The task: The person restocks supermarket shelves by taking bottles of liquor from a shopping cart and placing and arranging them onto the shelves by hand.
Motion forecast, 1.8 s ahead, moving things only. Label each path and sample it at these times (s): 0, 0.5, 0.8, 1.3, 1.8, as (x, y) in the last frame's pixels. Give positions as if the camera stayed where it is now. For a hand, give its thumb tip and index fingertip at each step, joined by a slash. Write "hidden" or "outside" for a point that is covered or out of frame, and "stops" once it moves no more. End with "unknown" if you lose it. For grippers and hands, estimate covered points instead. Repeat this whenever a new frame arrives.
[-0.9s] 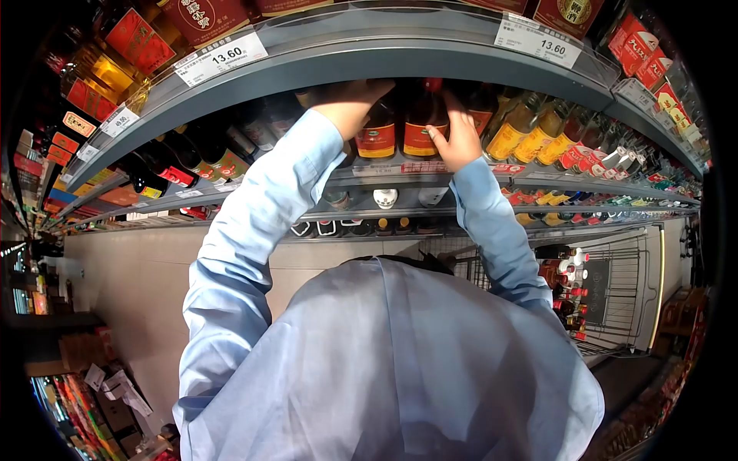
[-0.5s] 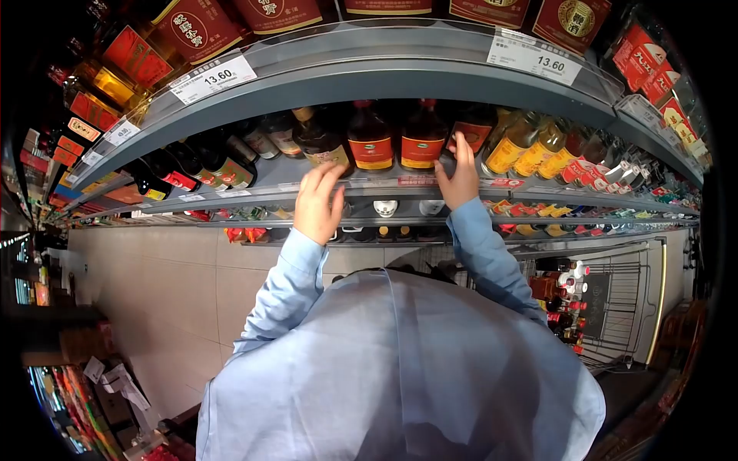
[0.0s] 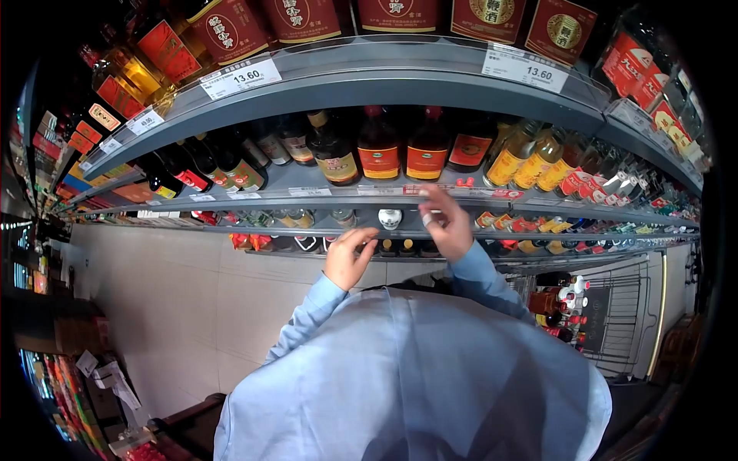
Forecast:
left hand: (373, 245)/(374, 233) (363, 310)/(372, 295) (367, 338)/(376, 329) (387, 359)/(396, 354) (512, 347)/(515, 340)
right hand: (424, 215)/(424, 187) (371, 324)/(364, 302) (367, 365)/(364, 339) (386, 390)/(385, 358) (538, 328)/(537, 320)

